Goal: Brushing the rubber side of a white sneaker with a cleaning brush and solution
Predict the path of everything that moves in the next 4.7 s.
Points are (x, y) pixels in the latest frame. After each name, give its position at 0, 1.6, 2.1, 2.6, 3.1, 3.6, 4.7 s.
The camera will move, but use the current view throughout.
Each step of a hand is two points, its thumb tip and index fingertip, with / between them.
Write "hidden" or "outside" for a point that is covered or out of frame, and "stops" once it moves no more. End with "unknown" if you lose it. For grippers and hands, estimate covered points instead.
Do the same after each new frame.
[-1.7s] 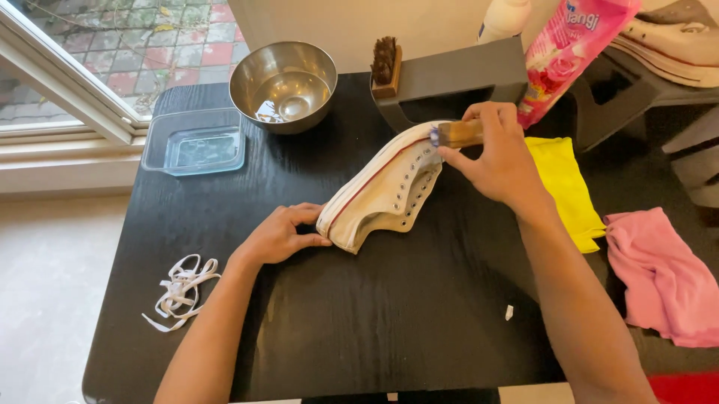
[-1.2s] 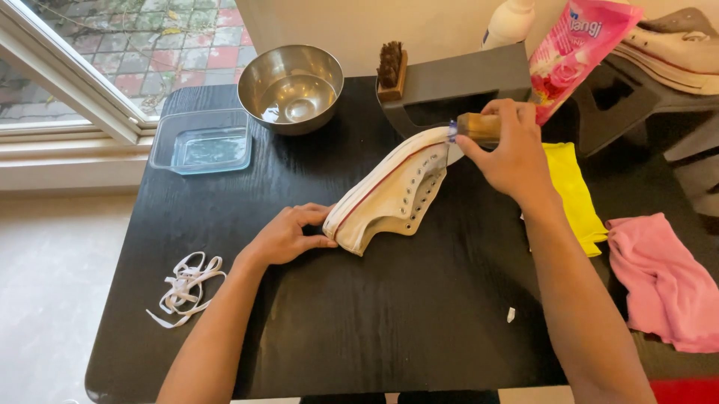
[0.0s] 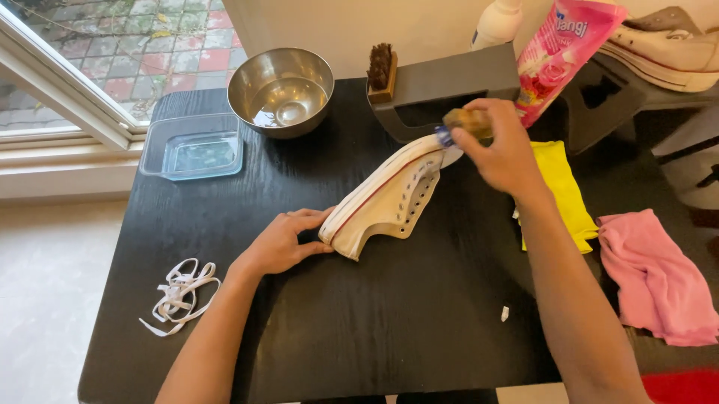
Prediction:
white canvas sneaker: (390, 193) (372, 209) (372, 209) (372, 209) (372, 209) (376, 209) (381, 209)
wooden brush with blue bristles: (464, 126) (395, 160) (396, 160) (395, 160) (397, 153) (366, 170) (353, 184)
left hand: (333, 250)/(340, 208) outside/(377, 379) outside/(359, 399) outside (333, 255)/(333, 209) (339, 249)/(342, 216) (338, 248)/(341, 214)
right hand: (451, 134)/(465, 110) (385, 190)/(384, 152) (385, 189)/(384, 151) (385, 187)/(384, 148) (384, 177)/(388, 139) (351, 201)/(352, 164) (340, 211)/(341, 182)

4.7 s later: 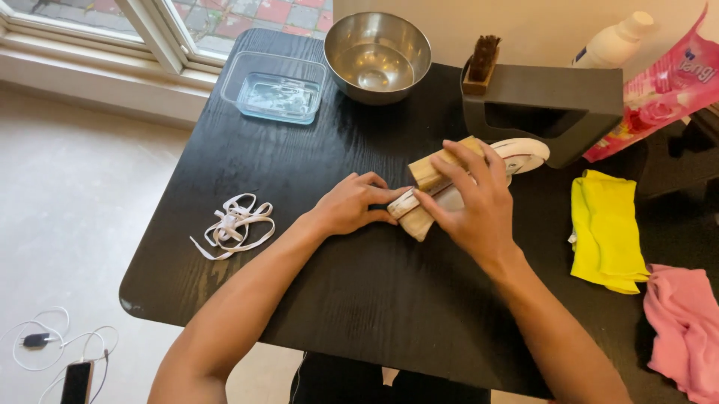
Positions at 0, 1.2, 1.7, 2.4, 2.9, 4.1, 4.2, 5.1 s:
white canvas sneaker: (447, 198) (462, 194) (451, 192) (483, 169) (482, 175) (492, 183) (483, 208) (490, 173)
wooden brush with blue bristles: (444, 164) (459, 164) (437, 162) (438, 175) (406, 197) (435, 211) (485, 180) (482, 187)
left hand: (396, 223)/(407, 193) (400, 227)/(411, 191) (402, 228)/(407, 191) (400, 225)/(409, 189) (396, 221)/(400, 199) (415, 226)/(429, 199) (418, 229)/(429, 199) (415, 224)/(425, 192)
right hand: (420, 188)/(434, 159) (437, 192)/(451, 156) (420, 188)/(428, 156) (411, 205)/(431, 172) (387, 230)/(389, 200) (411, 245)/(467, 203) (448, 210)/(535, 168) (449, 211)/(499, 173)

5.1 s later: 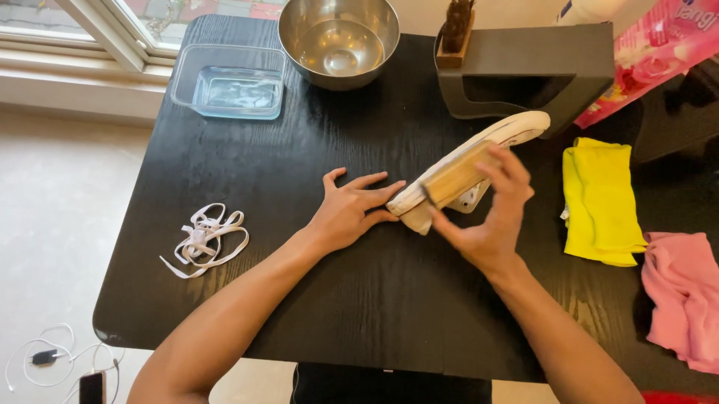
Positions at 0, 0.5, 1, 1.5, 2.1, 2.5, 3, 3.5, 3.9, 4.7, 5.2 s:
white canvas sneaker: (472, 155) (465, 190) (452, 203) (455, 183) (489, 146) (481, 148) (486, 149) (489, 141) (479, 146) (429, 192) (433, 191)
wooden brush with blue bristles: (461, 176) (460, 158) (417, 182) (430, 162) (414, 171) (397, 186) (401, 186) (420, 171) (424, 174) (467, 131) (434, 157)
left hand: (396, 217)/(404, 182) (398, 220)/(409, 186) (397, 219)/(404, 192) (393, 214)/(395, 185) (394, 216)/(392, 195) (387, 214)/(389, 196) (388, 214)/(391, 191) (393, 220)/(392, 185) (383, 227)/(387, 200) stops
right hand: (428, 204)/(477, 160) (441, 188)/(457, 148) (410, 224)/(404, 175) (420, 197)/(416, 151) (398, 211)/(395, 162) (389, 227)/(378, 182) (390, 226)/(383, 182) (402, 207)/(405, 163) (409, 211)/(411, 165) (442, 156)/(460, 112) (414, 198)/(416, 153)

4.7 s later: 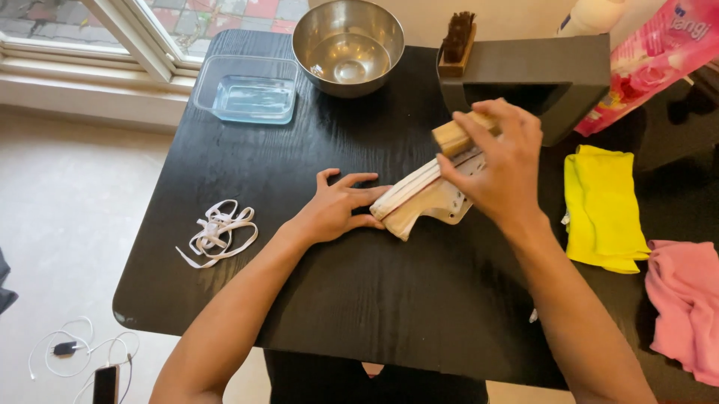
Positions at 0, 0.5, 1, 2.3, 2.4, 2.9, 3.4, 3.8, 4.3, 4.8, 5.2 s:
white canvas sneaker: (430, 193) (434, 192) (461, 170) (469, 158) (424, 192) (476, 155) (439, 184) (422, 198) (475, 156) (477, 151) (468, 163)
wooden brush with blue bristles: (464, 134) (432, 158) (391, 190) (399, 176) (448, 133) (421, 160) (499, 123) (458, 146) (421, 172) (419, 169) (390, 191)
left hand: (384, 228)/(392, 193) (385, 225)/(390, 197) (379, 222)/(378, 205) (380, 226)/(382, 202) (384, 224)/(387, 194) (380, 222)/(392, 196) (382, 223)/(386, 194) (384, 224)/(387, 197) (385, 224)/(387, 195) (384, 221)/(387, 194) (382, 218)/(381, 203)
right hand: (441, 157)/(457, 115) (413, 197)/(415, 153) (375, 226)/(373, 186) (384, 216)/(380, 183) (429, 168)/(431, 131) (401, 195)/(403, 160) (473, 148)/(492, 107) (429, 176)/(438, 140) (399, 206)/(405, 174) (402, 209)/(408, 178) (378, 227)/(377, 201)

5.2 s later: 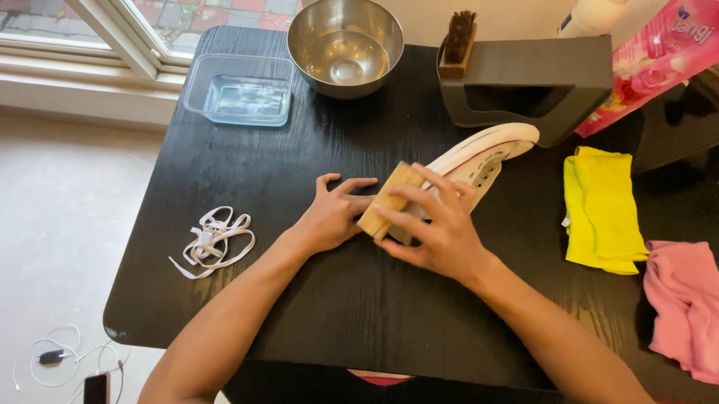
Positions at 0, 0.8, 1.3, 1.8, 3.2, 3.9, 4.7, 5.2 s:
white canvas sneaker: (466, 168) (455, 188) (457, 179) (435, 195) (431, 194) (475, 157) (433, 189) (478, 158)
wooden brush with blue bristles: (390, 200) (412, 183) (409, 181) (467, 140) (461, 151) (434, 180) (456, 148) (415, 179)
left hand: (380, 225)/(379, 210) (392, 226)/(402, 196) (390, 218)/(397, 188) (378, 216)/(387, 187) (383, 220)/(390, 188) (383, 220)/(387, 188) (385, 220)/(390, 187) (381, 220)/(384, 195)
right hand: (379, 237)/(377, 211) (398, 225)/(396, 192) (400, 224)/(396, 192) (443, 171)/(458, 138) (431, 178)/(443, 140) (406, 213)/(420, 180) (427, 181)/(442, 147) (399, 217)/(404, 181)

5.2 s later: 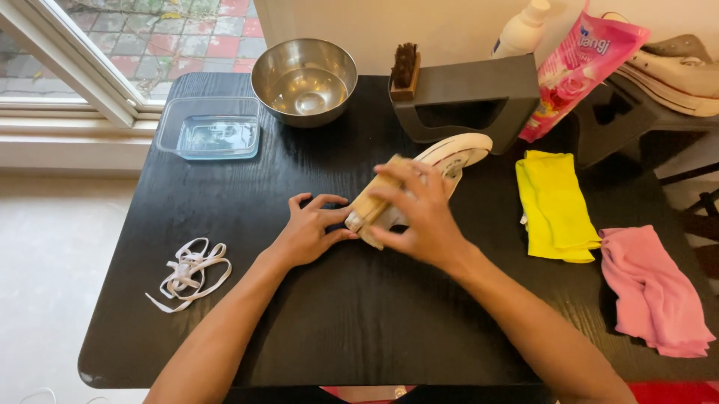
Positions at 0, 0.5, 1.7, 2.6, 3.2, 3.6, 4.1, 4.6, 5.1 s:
white canvas sneaker: (438, 168) (407, 197) (430, 176) (426, 177) (407, 199) (408, 195) (402, 204) (398, 211) (403, 206)
wooden brush with blue bristles: (380, 191) (467, 133) (370, 204) (360, 216) (458, 130) (489, 131) (517, 155) (496, 163) (496, 154)
left hand: (355, 234)/(357, 211) (348, 238)/(353, 208) (353, 245)/(357, 211) (352, 239)/(358, 221) (358, 243)/(360, 210) (351, 240)/(356, 208) (326, 239)/(340, 211) (334, 248)/(350, 206) (340, 253)/(355, 211)
right hand: (369, 229)/(369, 193) (448, 148)/(467, 110) (355, 243)/(356, 200) (350, 253)/(345, 219) (441, 150)/(458, 120) (481, 139)/(495, 114) (538, 155)/(531, 142) (493, 172)/(508, 142) (487, 165)/(508, 139)

